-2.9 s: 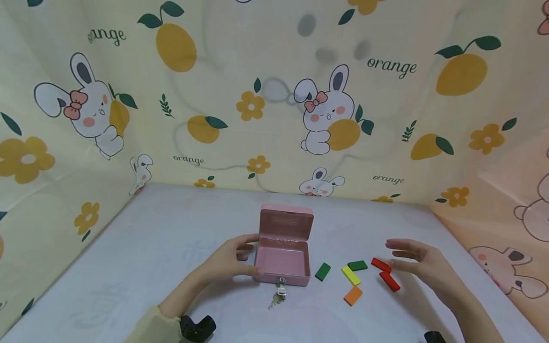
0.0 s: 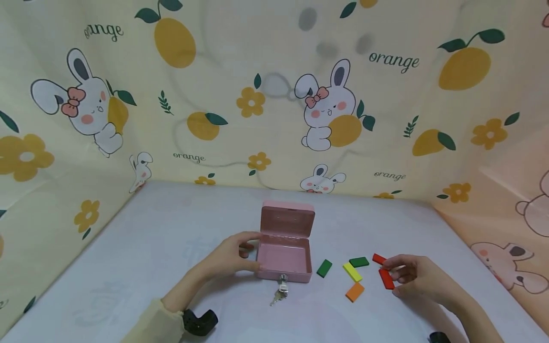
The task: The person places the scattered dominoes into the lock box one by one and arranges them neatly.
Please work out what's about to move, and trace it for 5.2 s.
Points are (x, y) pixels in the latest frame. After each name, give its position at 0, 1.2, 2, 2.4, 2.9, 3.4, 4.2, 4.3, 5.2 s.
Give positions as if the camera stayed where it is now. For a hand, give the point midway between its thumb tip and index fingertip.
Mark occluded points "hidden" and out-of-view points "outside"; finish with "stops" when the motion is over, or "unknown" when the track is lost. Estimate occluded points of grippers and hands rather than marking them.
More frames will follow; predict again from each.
red domino: (386, 278) (386, 276) (386, 270) (384, 266) (384, 265) (376, 260) (355, 259) (354, 259) (341, 260)
right hand: (391, 278) (390, 274) (390, 267) (388, 264) (387, 262) (380, 256) (361, 258) (360, 258) (348, 259)

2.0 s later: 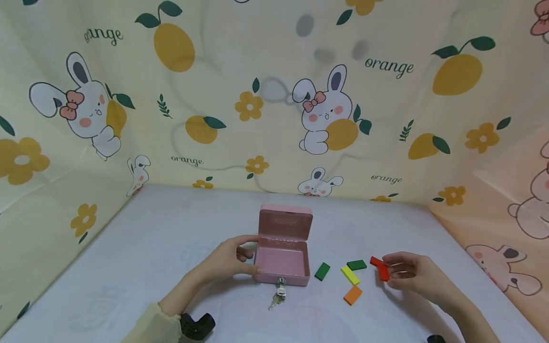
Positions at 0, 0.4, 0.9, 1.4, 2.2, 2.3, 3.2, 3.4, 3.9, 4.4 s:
red domino: (383, 272) (382, 269) (381, 268) (374, 262) (353, 261) (352, 262) (339, 263) (335, 263) (324, 263) (313, 263)
right hand: (387, 269) (386, 266) (385, 265) (378, 259) (359, 260) (358, 261) (346, 261) (342, 261) (330, 261) (318, 261)

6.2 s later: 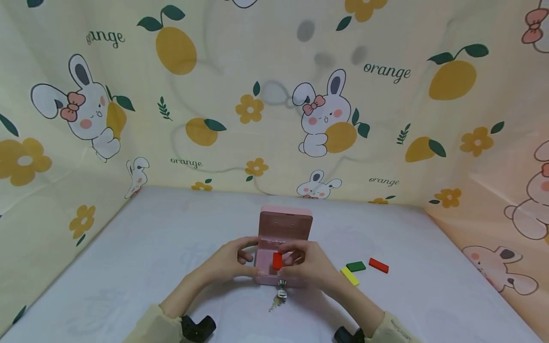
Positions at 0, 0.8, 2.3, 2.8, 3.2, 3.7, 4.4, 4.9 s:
red domino: (277, 261) (270, 259) (264, 261) stops
right hand: (284, 261) (277, 259) (272, 258) stops

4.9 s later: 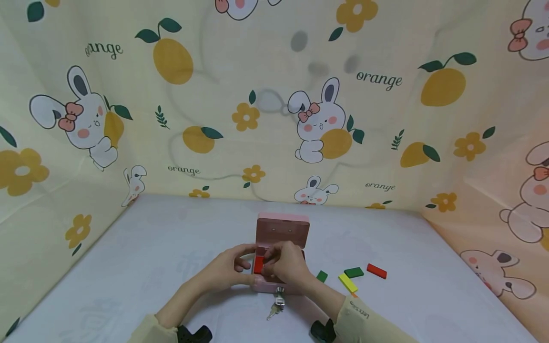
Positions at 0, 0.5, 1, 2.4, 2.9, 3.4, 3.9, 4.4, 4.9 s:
right hand: (269, 263) (269, 263) (270, 263) (276, 259) (281, 261) (291, 260) (320, 255) (359, 253) (368, 258)

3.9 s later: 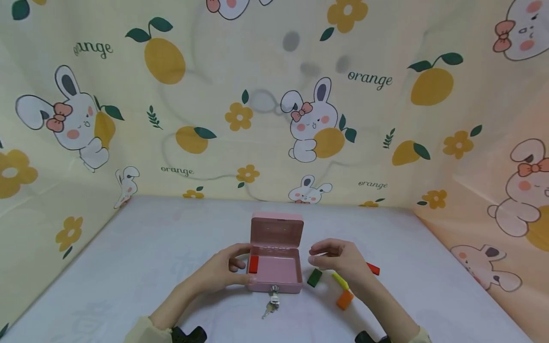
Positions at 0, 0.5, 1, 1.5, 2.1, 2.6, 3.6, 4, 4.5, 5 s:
right hand: (314, 253) (353, 250) (362, 255) (355, 270) (349, 274) (346, 276) (345, 280) stops

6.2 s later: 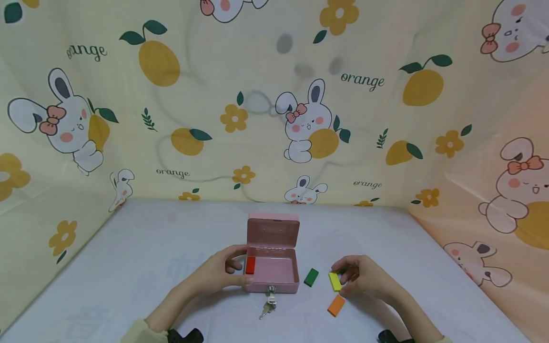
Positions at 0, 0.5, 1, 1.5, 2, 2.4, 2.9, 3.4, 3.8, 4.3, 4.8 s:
yellow domino: (335, 281) (335, 278) (337, 274) (336, 272) (335, 269) (334, 269) (331, 268) (327, 270) (327, 269) (318, 272) (313, 270)
right hand: (340, 281) (340, 278) (342, 273) (341, 271) (340, 269) (339, 269) (336, 268) (332, 269) (332, 269) (323, 271) (319, 271)

